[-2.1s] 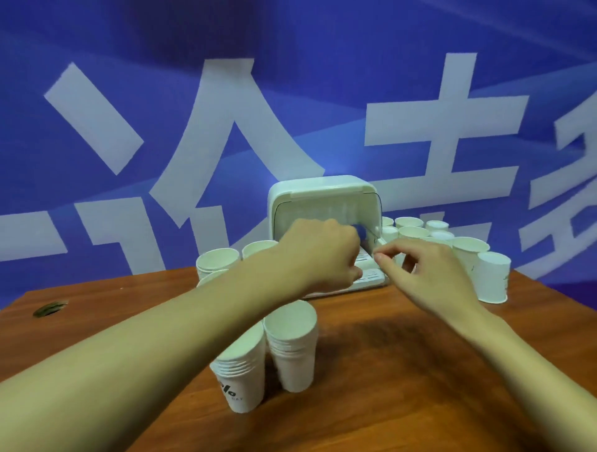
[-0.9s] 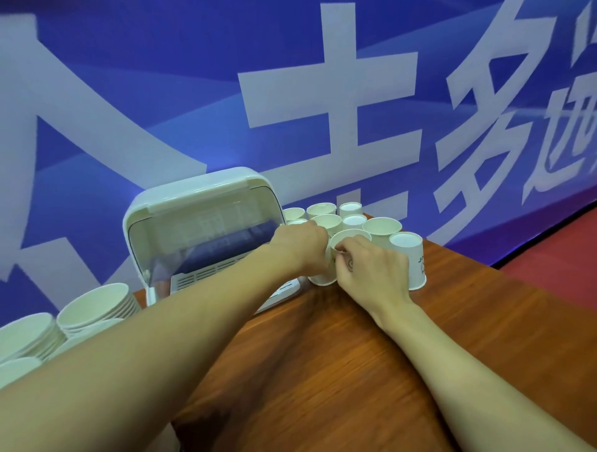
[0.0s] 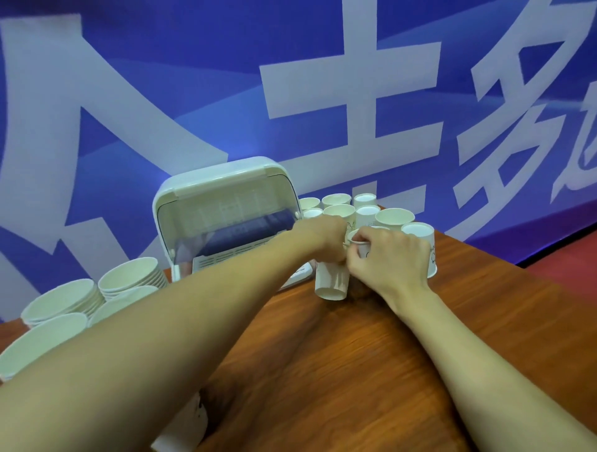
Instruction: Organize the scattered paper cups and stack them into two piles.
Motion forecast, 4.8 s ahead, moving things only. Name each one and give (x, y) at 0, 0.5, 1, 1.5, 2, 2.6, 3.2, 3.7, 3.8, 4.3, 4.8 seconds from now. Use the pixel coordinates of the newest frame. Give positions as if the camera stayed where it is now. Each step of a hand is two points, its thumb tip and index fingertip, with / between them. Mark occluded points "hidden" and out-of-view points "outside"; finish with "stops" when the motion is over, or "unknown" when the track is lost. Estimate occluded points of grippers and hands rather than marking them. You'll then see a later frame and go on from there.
white paper cup: (332, 277) (263, 259) outside outside outside hidden hidden hidden hidden hidden hidden
white paper cup with HELLO print: (362, 248) (335, 240) (106, 316) (65, 373) (73, 417) hidden hidden hidden hidden hidden hidden
cream paper cup: (395, 221) (395, 221) (395, 221) (395, 221) (395, 221) (395, 221) (397, 233) (397, 234) (397, 234) (350, 259) (319, 261)
white paper cup with small print: (421, 248) (421, 248) (421, 248) (421, 248) (421, 248) (421, 248) (412, 254) (415, 253) (416, 254) (403, 275) (360, 268)
left hand: (342, 250)/(338, 248) (276, 223)/(265, 222) outside outside (33, 447)/(51, 422) (188, 284)/(188, 280) (387, 225)/(400, 201) (401, 234)/(406, 229) (403, 233)/(402, 231) (359, 242)/(356, 234) (311, 244)/(307, 244)
right hand: (356, 244)/(361, 247) (326, 233)/(333, 228) (110, 297)/(114, 297) (83, 371)/(75, 369) (61, 438)/(83, 421) (190, 312)/(196, 313) (412, 228)/(416, 223) (409, 241)/(420, 218) (407, 246)/(418, 218) (398, 243)/(407, 226) (355, 265)/(357, 255)

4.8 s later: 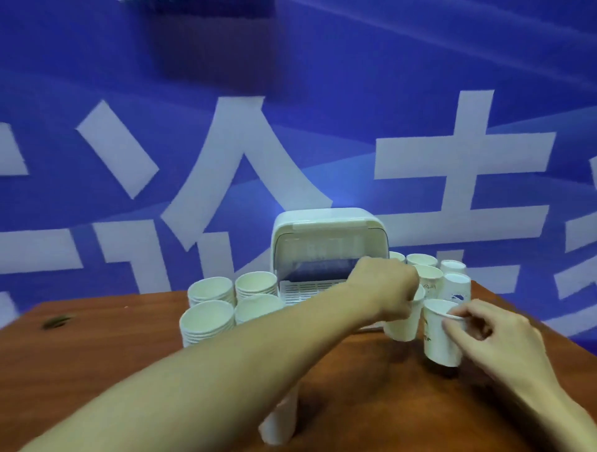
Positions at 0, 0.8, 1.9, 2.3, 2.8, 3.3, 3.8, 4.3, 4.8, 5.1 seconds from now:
cream paper cup: (404, 315) (215, 316) (194, 385) (197, 383) hidden hidden hidden hidden hidden hidden
white paper cup with small print: (444, 333) (273, 299) (246, 364) (248, 369) hidden hidden hidden hidden hidden hidden
paper cup with line drawing: (428, 280) (428, 280) (428, 280) (428, 280) (425, 285) (422, 290) (422, 294) (415, 302) (416, 302) (420, 306)
white paper cup with blue logo: (455, 289) (455, 289) (455, 289) (455, 289) (455, 289) (447, 294) (450, 298) (454, 325) (460, 320) (462, 316)
left hand: (411, 297)/(405, 296) (240, 277)/(235, 275) (212, 391)/(199, 378) (202, 399)/(193, 391) (347, 281)/(327, 281) (427, 276)/(426, 270) (438, 279)/(434, 278) (431, 287)/(429, 279) (434, 290)/(429, 282) (434, 292)/(430, 282)
right hand: (447, 327)/(451, 319) (283, 287)/(287, 290) (247, 368)/(248, 371) (242, 379)/(238, 374) (354, 272)/(352, 272) (438, 272)/(435, 259) (444, 280)/(462, 268) (446, 307)/(464, 290) (450, 302)/(456, 298) (463, 308)/(467, 299)

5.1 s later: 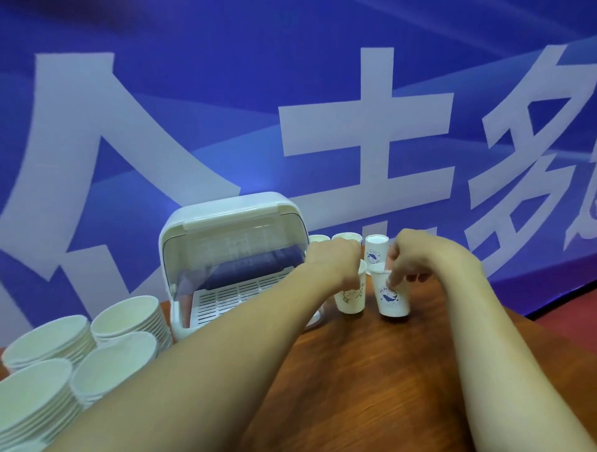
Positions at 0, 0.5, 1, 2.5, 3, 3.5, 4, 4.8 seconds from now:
paper cup with line drawing: (350, 290) (245, 279) outside outside hidden hidden hidden hidden
white paper cup with blue logo: (391, 293) (286, 261) (68, 338) outside hidden hidden hidden hidden
paper cup with dark round logo: (347, 239) (347, 239) (347, 239) (347, 239) (347, 239) (347, 239) (351, 252) (353, 268)
white paper cup with blue logo: (376, 253) (376, 253) (376, 253) (376, 253) (377, 254) (377, 254) (380, 252) (388, 282)
left hand: (359, 275)/(353, 265) (277, 236)/(254, 233) (44, 327)/outside outside (246, 263)/(226, 265) (338, 242)/(334, 238) (346, 253)/(344, 243) (362, 263)/(355, 258)
right hand: (389, 287)/(392, 276) (281, 239)/(291, 246) (85, 319)/(107, 318) outside (231, 283)/(239, 291) (374, 244)/(372, 233) (380, 255)/(385, 239) (370, 265)/(371, 262)

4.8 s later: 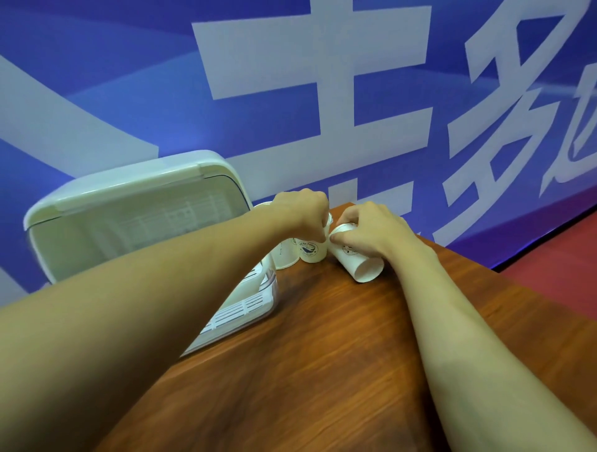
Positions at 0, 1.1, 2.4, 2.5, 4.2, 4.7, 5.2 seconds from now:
paper cup with dark round logo: (313, 240) outside hidden hidden hidden hidden hidden
white paper cup with blue logo: (355, 253) (9, 175) hidden hidden hidden hidden hidden
white paper cup with blue logo: (285, 253) (285, 253) (285, 253) (285, 253) (279, 244) (299, 244) (319, 243)
left hand: (325, 232)/(314, 227) (9, 199)/outside unknown
right hand: (334, 235)/(335, 231) (54, 189)/(113, 198) unknown

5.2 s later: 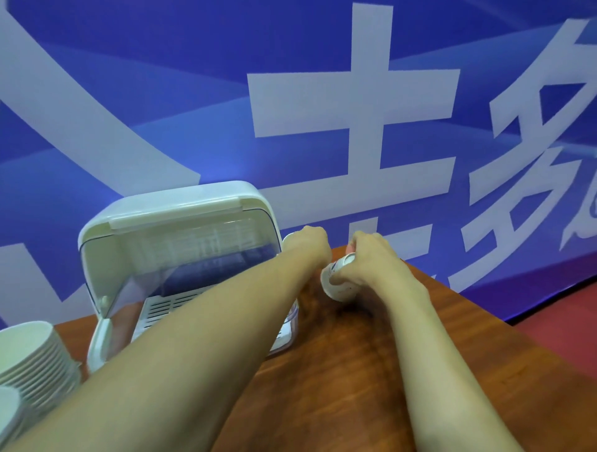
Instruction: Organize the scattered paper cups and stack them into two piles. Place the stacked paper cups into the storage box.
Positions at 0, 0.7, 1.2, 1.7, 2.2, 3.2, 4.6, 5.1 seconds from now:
white paper cup: (294, 245) (317, 288) (309, 283) outside hidden hidden hidden hidden
white paper cup with blue logo: (340, 280) (357, 288) (355, 276) hidden hidden hidden hidden hidden
paper cup stack with percent sign: outside outside outside outside outside outside outside (116, 271)
paper cup stack with dark print: outside outside outside outside outside outside (38, 404) (203, 256)
left hand: (318, 257)/(319, 254) (327, 264)/(327, 257) (306, 252)/(300, 256) outside unknown
right hand: (332, 276)/(351, 251) (347, 275)/(350, 268) (351, 254)/(361, 254) (111, 356)/(189, 391) unknown

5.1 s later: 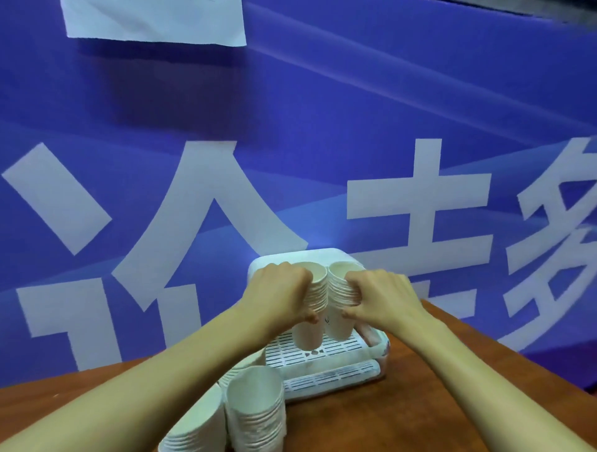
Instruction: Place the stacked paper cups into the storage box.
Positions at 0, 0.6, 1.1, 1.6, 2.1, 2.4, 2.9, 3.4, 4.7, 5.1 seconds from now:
paper cup stack with percent sign: (309, 306) (299, 321) (288, 319) (281, 319) (284, 319) (277, 313) stops
paper cup stack with dark print: (342, 301) (322, 314) (311, 310) (308, 313) (310, 313) (306, 324) stops
paper cup stack with percent sign: (194, 424) (194, 424) (194, 424) (194, 424) (194, 424) (194, 424) (201, 450) (206, 445) (298, 310) (293, 335)
paper cup stack with crumpled rims: (257, 410) (257, 410) (257, 410) (257, 410) (257, 410) (257, 410) (256, 434) (261, 426) (338, 309) (328, 321)
left hand: (321, 310)/(301, 292) (305, 322)/(303, 313) (290, 313)/(289, 312) (279, 313)/(282, 310) (280, 325)/(290, 301) (253, 307)/(245, 309) outside/(185, 434) outside/(181, 449) (302, 322)/(287, 299) (296, 345)/(289, 325)
right hand: (343, 308)/(363, 297) (327, 317)/(329, 308) (314, 312)/(315, 299) (311, 313)/(309, 293) (315, 304)/(313, 285) (290, 316)/(297, 308) outside/(251, 394) outside/(263, 423) (344, 309)/(354, 298) (340, 324)/(338, 308)

